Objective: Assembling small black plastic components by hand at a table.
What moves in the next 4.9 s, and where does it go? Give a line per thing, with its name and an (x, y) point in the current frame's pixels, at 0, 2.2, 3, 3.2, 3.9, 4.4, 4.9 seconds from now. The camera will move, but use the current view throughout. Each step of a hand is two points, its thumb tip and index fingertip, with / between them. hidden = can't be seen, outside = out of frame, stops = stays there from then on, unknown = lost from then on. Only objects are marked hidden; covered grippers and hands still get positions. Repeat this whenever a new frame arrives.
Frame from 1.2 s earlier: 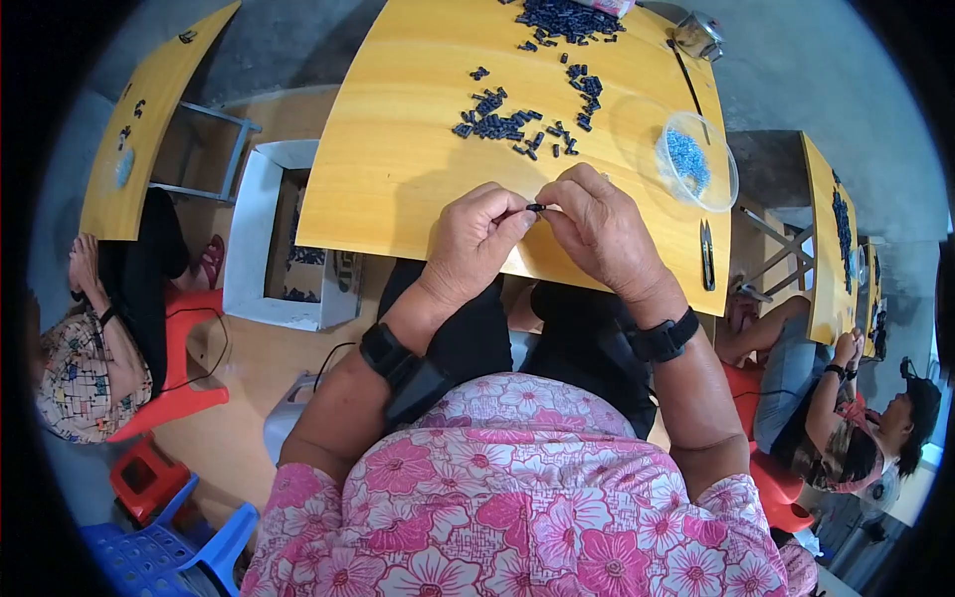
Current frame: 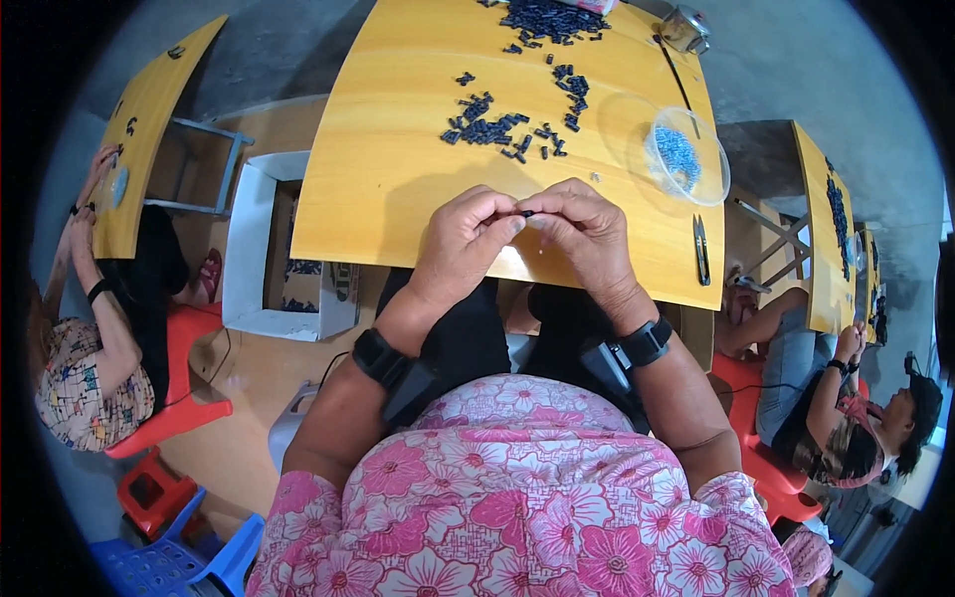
left hand: (516, 221)/(512, 221) (521, 241)/(520, 232) (522, 241)/(519, 233) (522, 239)/(519, 231) (523, 240)/(519, 233) (518, 241)/(518, 234) (524, 234)/(522, 229)
right hand: (533, 221)/(524, 205) (610, 190)/(608, 185) (601, 194)/(598, 186) (604, 191)/(599, 184) (607, 195)/(604, 190) (606, 196)/(602, 192) (594, 205)/(596, 195)

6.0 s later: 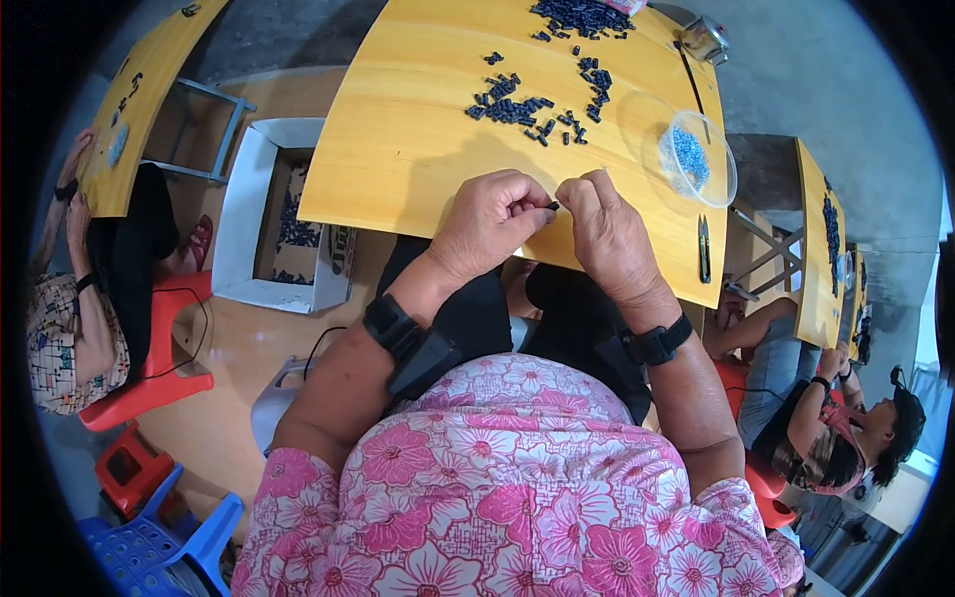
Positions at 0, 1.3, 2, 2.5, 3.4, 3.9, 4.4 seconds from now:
small black plastic cap: hidden hidden hidden hidden (555, 172) (565, 228) hidden
right hand: (570, 212)/(567, 198) (568, 211)/(554, 185) (568, 215)/(564, 186) (572, 202)/(567, 184) (555, 176)/(553, 165) (567, 207)/(564, 189) (569, 227)/(566, 221)

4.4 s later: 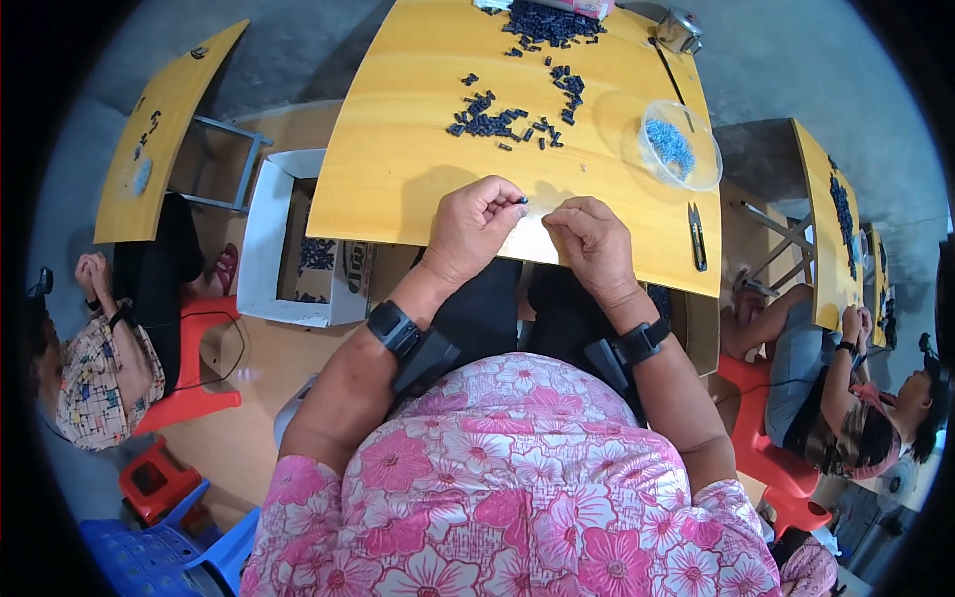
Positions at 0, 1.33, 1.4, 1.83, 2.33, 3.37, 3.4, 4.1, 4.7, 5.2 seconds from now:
small black plastic housing: (522, 200) (476, 258) (475, 254) (520, 279) (551, 282) (557, 281) (557, 280) (558, 282) (556, 281) (548, 277)
small black plastic cap: hidden hidden hidden (601, 217) (592, 258) (570, 282) (570, 281) (568, 280) (564, 281) hidden
left hand: (519, 208)/(515, 203) (469, 269)/(472, 266) (470, 268)/(473, 265) (507, 284)/(512, 280) (545, 295)/(548, 287) (547, 296)/(546, 288) (546, 296)/(546, 288) (544, 295)/(543, 287) (543, 293)/(542, 285) (537, 285)/(535, 283)
right hand: (556, 228)/(552, 223) (597, 218)/(599, 211) (599, 215)/(601, 208) (606, 215)/(604, 186) (607, 255)/(602, 224) (585, 276)/(582, 261) (584, 276)/(582, 261) (580, 279)/(577, 260) (571, 282)/(560, 268) (563, 278)/(553, 270)

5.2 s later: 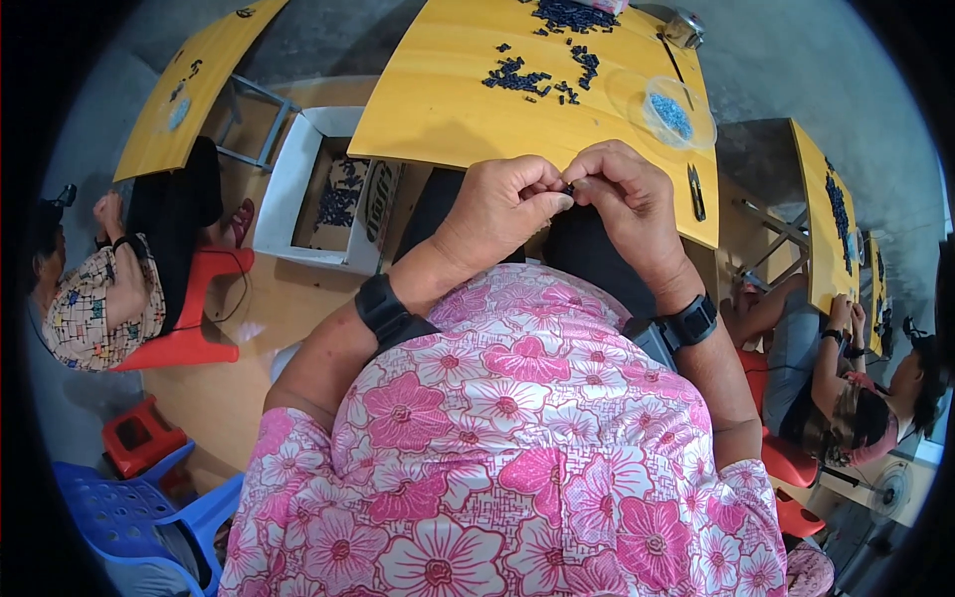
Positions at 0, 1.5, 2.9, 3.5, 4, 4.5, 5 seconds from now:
small black plastic housing: (567, 190) (561, 186) (552, 177) (550, 188) (555, 193) (555, 191) (559, 186)
right hand: (580, 190)/(572, 178) (571, 181)/(556, 172) (565, 168)/(550, 165) (558, 172)/(542, 183) (560, 176)/(547, 188) (565, 168)/(553, 182) (569, 167)/(556, 181)

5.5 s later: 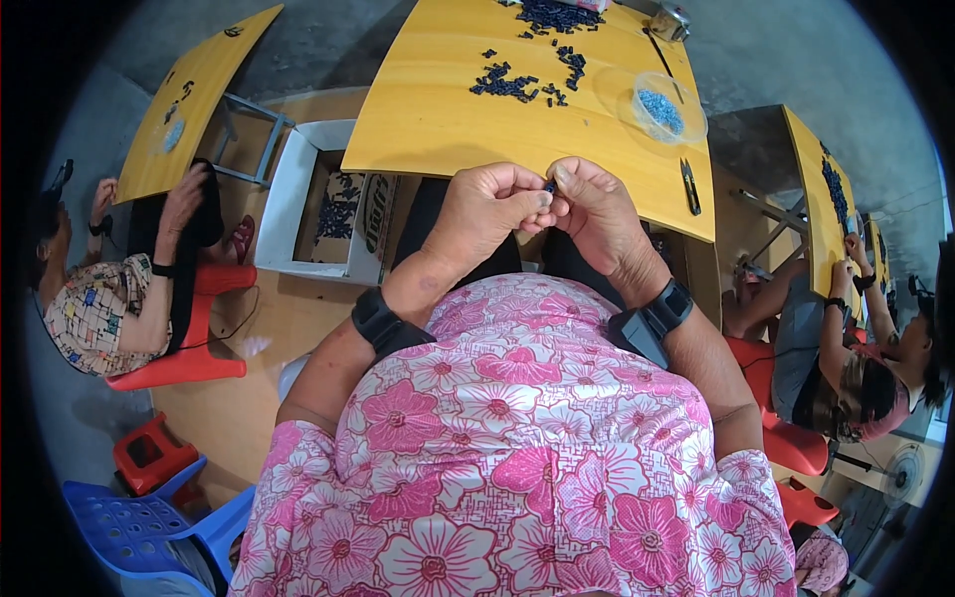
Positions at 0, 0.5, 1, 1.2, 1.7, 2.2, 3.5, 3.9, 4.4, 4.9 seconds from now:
left hand: (542, 196)/(548, 196) (546, 194)/(550, 194) (542, 192)/(546, 191) (541, 195)/(544, 191) (538, 201)/(539, 195) (542, 208)/(549, 209) (534, 200)/(538, 191) (551, 206)/(550, 167) (572, 202)/(562, 169) (566, 188)/(561, 169)
right hand: (560, 170)/(547, 181) (566, 170)/(545, 180) (568, 164)/(541, 173) (567, 163)/(545, 186) (564, 174)/(548, 173) (553, 187)/(544, 191) (556, 182)/(541, 205) (548, 190)/(538, 190) (550, 193)/(549, 174) (552, 182)/(547, 172)

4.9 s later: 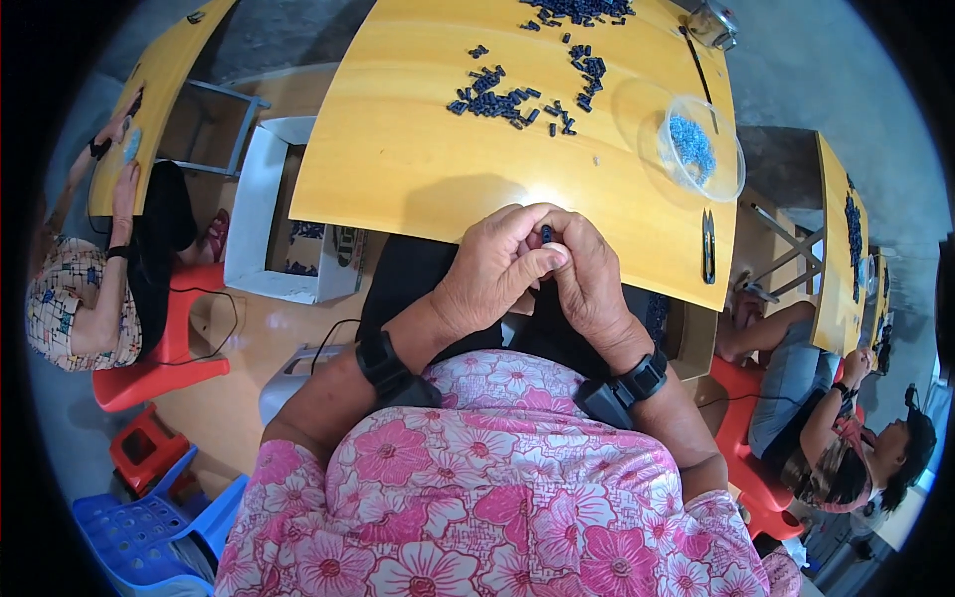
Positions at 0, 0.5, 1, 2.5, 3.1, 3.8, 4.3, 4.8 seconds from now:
small black plastic housing: (546, 234) (635, 225) hidden hidden hidden hidden hidden hidden
left hand: (562, 254)/(558, 219) (532, 257)/(551, 212) (608, 546)/(613, 513) (388, 222)/(410, 209) (372, 227)/(397, 207) (505, 195)/(517, 186) (511, 194)/(526, 187) (513, 192)/(525, 184)
right hand: (544, 244)/(540, 223) (639, 238)/(633, 221) (728, 327)/(733, 319) (578, 435)/(580, 428) (621, 447)/(625, 435) (605, 173)/(600, 167) (553, 126)/(540, 120) (551, 129)/(549, 117)

